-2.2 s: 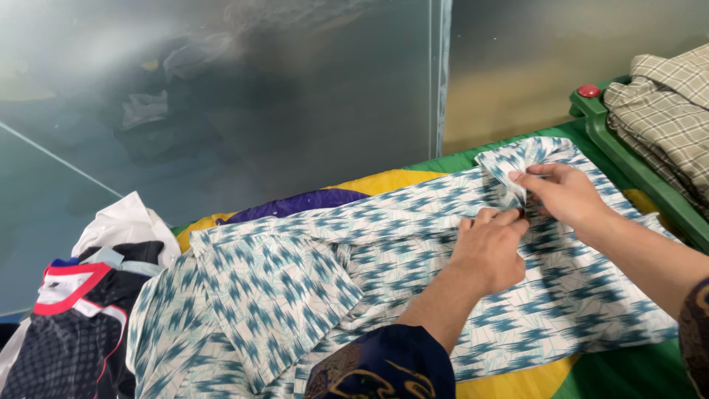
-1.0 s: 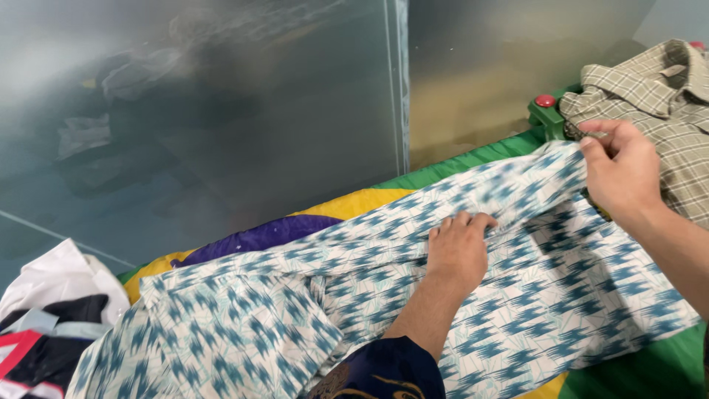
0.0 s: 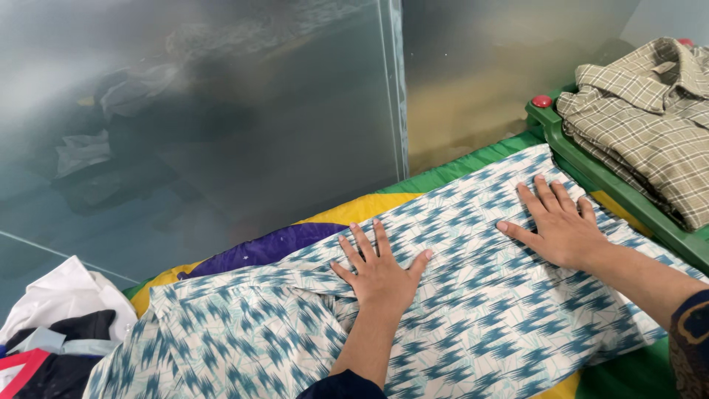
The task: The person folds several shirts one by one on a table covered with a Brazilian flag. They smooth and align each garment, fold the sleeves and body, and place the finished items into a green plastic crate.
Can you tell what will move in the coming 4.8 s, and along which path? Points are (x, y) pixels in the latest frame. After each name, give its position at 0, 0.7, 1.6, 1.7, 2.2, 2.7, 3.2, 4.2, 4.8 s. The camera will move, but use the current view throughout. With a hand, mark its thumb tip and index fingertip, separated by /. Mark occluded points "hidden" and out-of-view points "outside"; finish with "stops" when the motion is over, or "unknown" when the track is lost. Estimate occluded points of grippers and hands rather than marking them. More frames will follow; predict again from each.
white and teal patterned shirt: (399, 294) (382, 302) (409, 305) (405, 305) (382, 312) (351, 329) (324, 349) (316, 348) (343, 321)
left hand: (431, 252)/(374, 221) (347, 299)/(341, 264) (260, 332)/(243, 327) (247, 332)/(248, 321) (267, 398)/(259, 362) (189, 389)/(192, 364) outside/(193, 389) outside (349, 355)/(356, 340)
right hand: (503, 227)/(520, 184) (445, 296)/(440, 248) (359, 300)/(372, 282) (359, 297)/(375, 290) (353, 355)/(380, 332) (342, 350)/(378, 318) outside/(256, 388) outside/(263, 396) (432, 274)/(436, 266)

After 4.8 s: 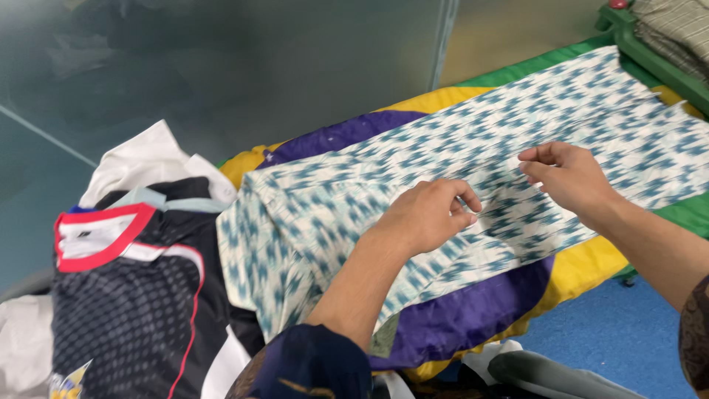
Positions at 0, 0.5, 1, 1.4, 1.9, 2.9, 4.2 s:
white and teal patterned shirt: (460, 194) (473, 193) (488, 182) (494, 178) (492, 173) (505, 178) (512, 190)
left hand: (469, 221)/(469, 213) (491, 216)/(465, 212) (466, 184)/(447, 181) (487, 183)/(470, 177) (489, 164)/(492, 142) (517, 185)/(514, 168) (365, 246)/(324, 243)
right hand: (524, 167)/(522, 162) (650, 153)/(623, 138) (640, 113)/(637, 104) (630, 123)/(622, 113) (622, 119)/(601, 103) (649, 125)/(621, 117) (622, 166)/(603, 165)

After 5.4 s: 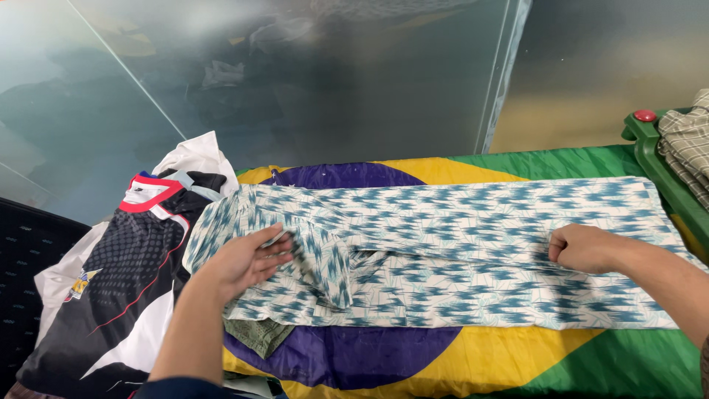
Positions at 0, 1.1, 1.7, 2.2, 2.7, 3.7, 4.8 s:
white and teal patterned shirt: (432, 253) (409, 250) (403, 251) (403, 257) (392, 259) (365, 245) (335, 248)
left hand: (279, 225)/(291, 240) (461, 268)/(477, 227) (445, 272)/(478, 247) (588, 315)/(597, 268) (584, 251)/(582, 254) (480, 185)/(484, 201) (339, 224)/(334, 208)
right hand: (565, 260)/(554, 260) (616, 263)/(604, 241) (660, 282)/(638, 271) (643, 269)/(666, 241) (677, 234)/(629, 278) (461, 238)/(463, 208) (366, 240)/(369, 229)

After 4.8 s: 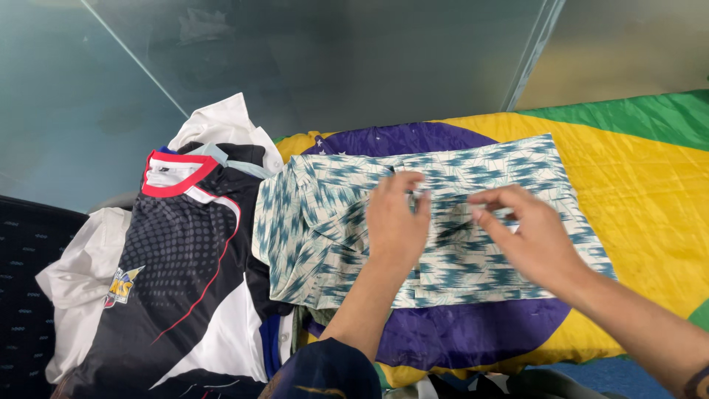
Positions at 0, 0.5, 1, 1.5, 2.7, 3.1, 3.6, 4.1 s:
white and teal patterned shirt: (427, 227) (413, 223) (413, 221) (411, 225) (591, 181) (539, 193) (494, 196) (484, 204)
left hand: (425, 199)/(417, 181) (462, 222)/(459, 197) (472, 219)/(455, 198) (434, 198)/(442, 174) (591, 237)/(604, 182) (567, 139)/(571, 147) (441, 173)/(433, 163) (427, 179)/(417, 148)
right hand: (476, 217)/(469, 203) (472, 229)/(473, 200) (479, 225)/(480, 203) (532, 200)/(576, 167) outside (596, 130)/(616, 115) (418, 250)/(423, 193) (520, 183)/(561, 162)

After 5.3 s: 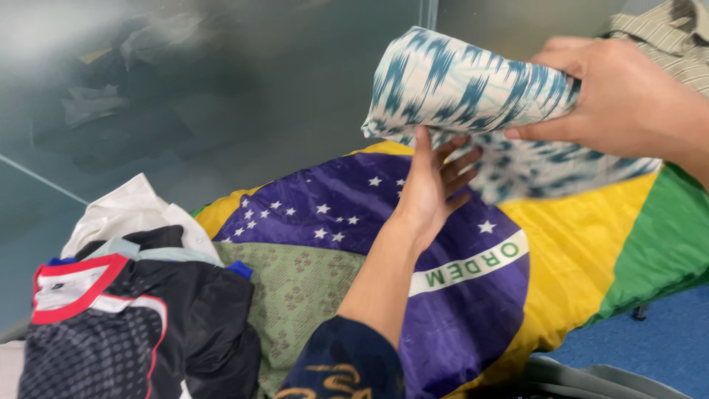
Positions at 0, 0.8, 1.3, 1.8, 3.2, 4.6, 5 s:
white and teal patterned shirt: (504, 116) (521, 203) (530, 192) (532, 200) stops
left hand: (419, 137)/(462, 142) (437, 188)/(408, 195) (454, 192)/(436, 172) (479, 211)/(457, 227) (547, 214)/(503, 193) (510, 183)/(497, 178) (515, 177)/(491, 166)
right hand: (515, 135)/(528, 91) (569, 220)/(566, 196) (561, 138)/(554, 140) (573, 165)/(577, 172) (553, 215)/(545, 180) stops

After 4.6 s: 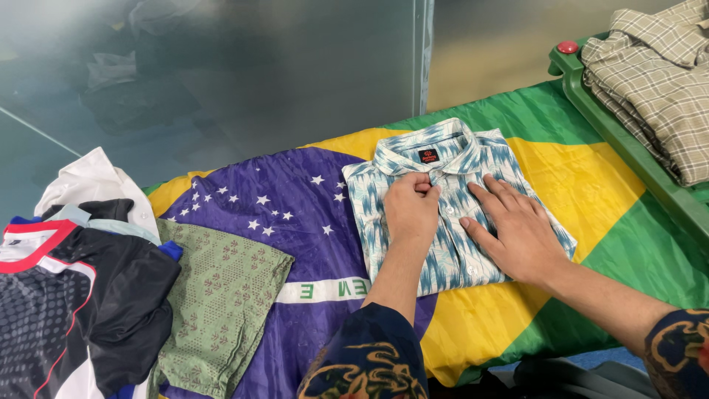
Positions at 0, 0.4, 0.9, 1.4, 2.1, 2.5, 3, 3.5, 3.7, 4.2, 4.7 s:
white and teal patterned shirt: (454, 213) (454, 213) (456, 212) (454, 210) (457, 207) (463, 219) (463, 214) (458, 215) (459, 210) (449, 205) (442, 184)
left hand: (438, 188)/(428, 181) (436, 183)/(415, 169) (429, 173)/(424, 165) (426, 169)/(416, 154) (461, 224)/(444, 190) (399, 235)/(347, 215) (389, 238)/(373, 250) (380, 239)/(351, 237) (389, 224)/(359, 232) (379, 209)/(371, 187) (375, 188)/(373, 168)

